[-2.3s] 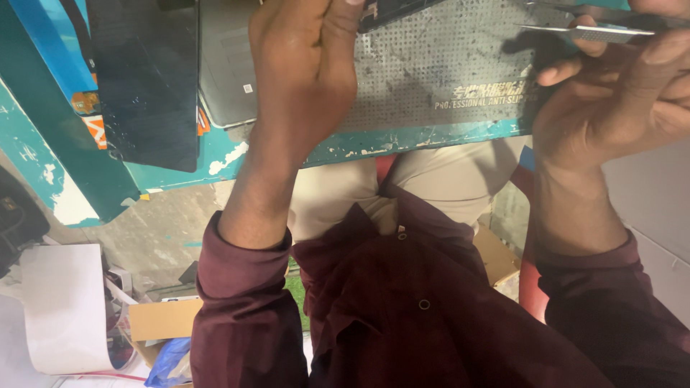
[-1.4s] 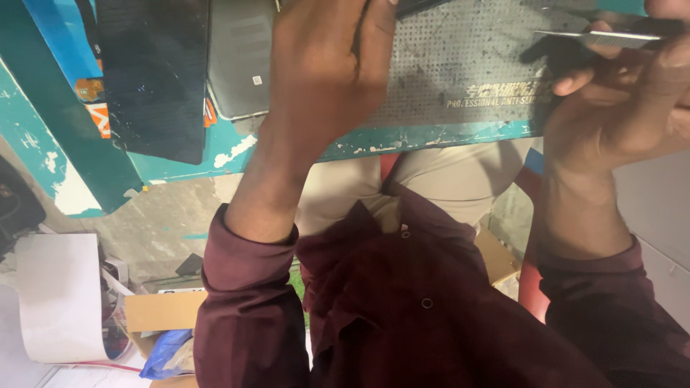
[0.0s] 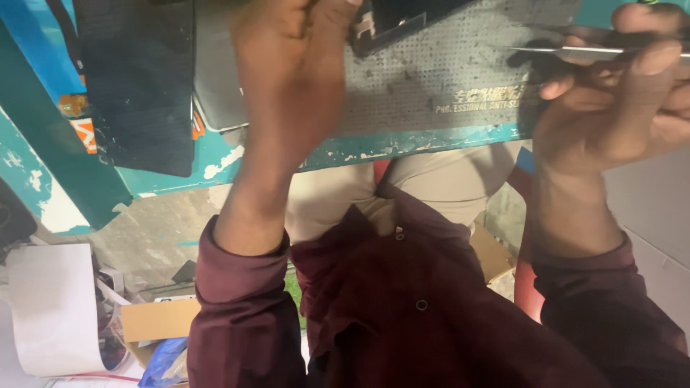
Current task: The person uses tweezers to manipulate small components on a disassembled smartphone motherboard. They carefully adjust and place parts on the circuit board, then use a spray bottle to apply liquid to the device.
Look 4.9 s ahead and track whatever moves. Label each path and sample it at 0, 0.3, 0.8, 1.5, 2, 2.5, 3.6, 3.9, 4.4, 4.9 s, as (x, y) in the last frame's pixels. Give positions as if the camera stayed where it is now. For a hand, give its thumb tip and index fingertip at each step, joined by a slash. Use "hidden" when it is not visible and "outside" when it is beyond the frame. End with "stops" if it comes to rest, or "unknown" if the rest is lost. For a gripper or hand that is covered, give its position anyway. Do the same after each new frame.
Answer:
disassembled smartphone: (426, 13) (448, 16) (453, 16) (439, 22) (439, 25) (436, 25) (425, 16) (419, 18) (416, 17) (437, 11)
metal tweezers: (615, 51) (619, 53) (623, 73) (603, 81) (595, 84) (559, 97) (564, 111) (564, 111) (568, 113) (575, 117)
left hand: outside/(341, 25) outside/(326, 44) outside/(323, 49) (323, 22)/(347, 24) (328, 24)/(348, 26) (323, 23)/(349, 34) (379, 14)/(379, 12) (374, 11)/(380, 9) (372, 2)/(373, 13) (369, 14)/(367, 3)
right hand: (666, 56)/(623, 41) (655, 53)/(668, 27) (646, 65)/(667, 42) (646, 59)/(596, 63) (612, 68)/(599, 57) (524, 96)/(565, 69) (510, 123)/(546, 80) (509, 124)/(544, 82) (513, 122)/(543, 80) (510, 113)/(538, 79)

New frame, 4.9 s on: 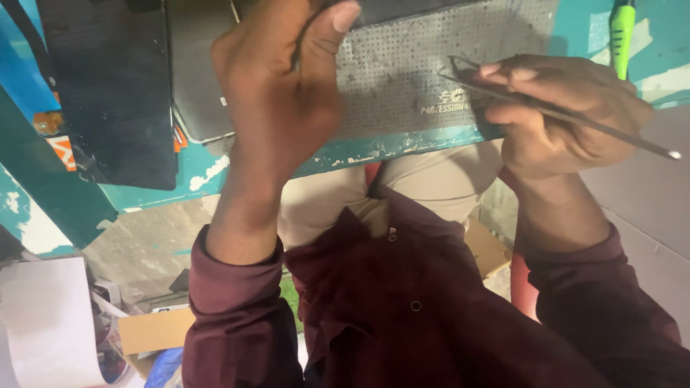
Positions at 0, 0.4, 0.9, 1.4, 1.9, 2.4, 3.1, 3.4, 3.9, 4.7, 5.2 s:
disassembled smartphone: (410, 8) (439, 6) (430, 8) outside (440, 0) (442, 5) (476, 6) (470, 21) (450, 29) stops
metal tweezers: (561, 112) (548, 138) (533, 143) (540, 136) (535, 136) (535, 135) (541, 138) (547, 143) (533, 156) (510, 106) (438, 116)
left hand: (339, 13)/(336, 2) outside outside outside outside outside (381, 69)/(396, 65) (386, 84)/(403, 75) (367, 98)/(392, 79) (403, 81)/(392, 61) (400, 84)/(395, 49)
right hand: (494, 110)/(521, 73) (483, 125)/(508, 90) (465, 133)/(497, 106) (469, 132)/(506, 101) (470, 129)/(505, 98) (471, 132)/(504, 98) (472, 133)/(508, 97) (467, 128)/(507, 97) (465, 142)/(502, 111) (483, 170)/(493, 116) (443, 133)/(429, 108)

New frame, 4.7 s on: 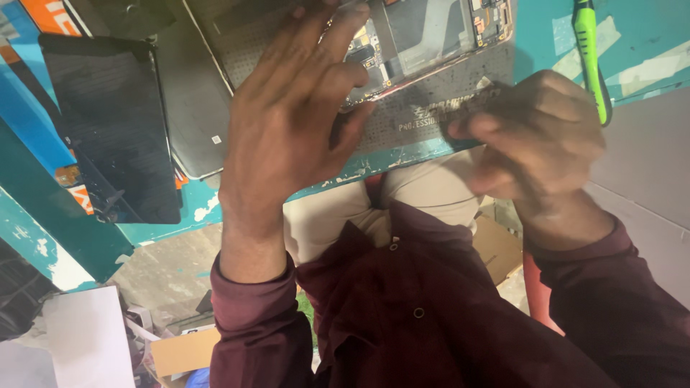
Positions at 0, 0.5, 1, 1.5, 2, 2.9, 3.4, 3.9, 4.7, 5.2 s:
metal tweezers: (474, 113) (411, 126) (452, 124) stops
clear spray bottle: hidden hidden hidden hidden hidden hidden hidden hidden (539, 255) (514, 276)
left hand: (369, 100)/(352, 84) (365, 103)/(352, 74) (366, 106)/(355, 76) (367, 112)/(357, 85) (362, 108)/(355, 83) (356, 116)/(348, 99) (362, 117)/(350, 105) (373, 123)/(349, 103) (457, 288)/(433, 201) (450, 342)/(476, 267)
right hand: (451, 181)/(454, 128) (415, 144)/(396, 124) (474, 84)/(497, 26) (468, 101)/(500, 11) (466, 105)/(498, 23) (472, 90)/(500, 28) (444, 88)/(482, 35) unknown

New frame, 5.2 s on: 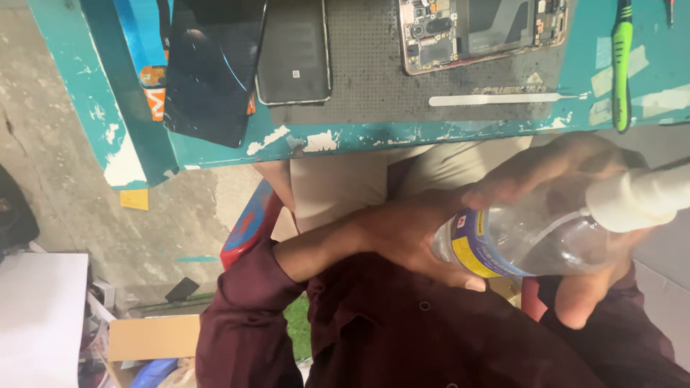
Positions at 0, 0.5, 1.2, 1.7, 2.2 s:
clear spray bottle: (555, 226) (568, 168) (505, 151) (509, 151) (525, 143)
left hand: (475, 295)/(507, 235) (453, 46)/outside (451, 23)/outside (418, 8)/outside (415, 12)/outside
right hand: (602, 288)/(633, 195) (562, 202)/(672, 84) (490, 186)/(579, 74) (501, 190)/(567, 76) (528, 196)/(518, 101)

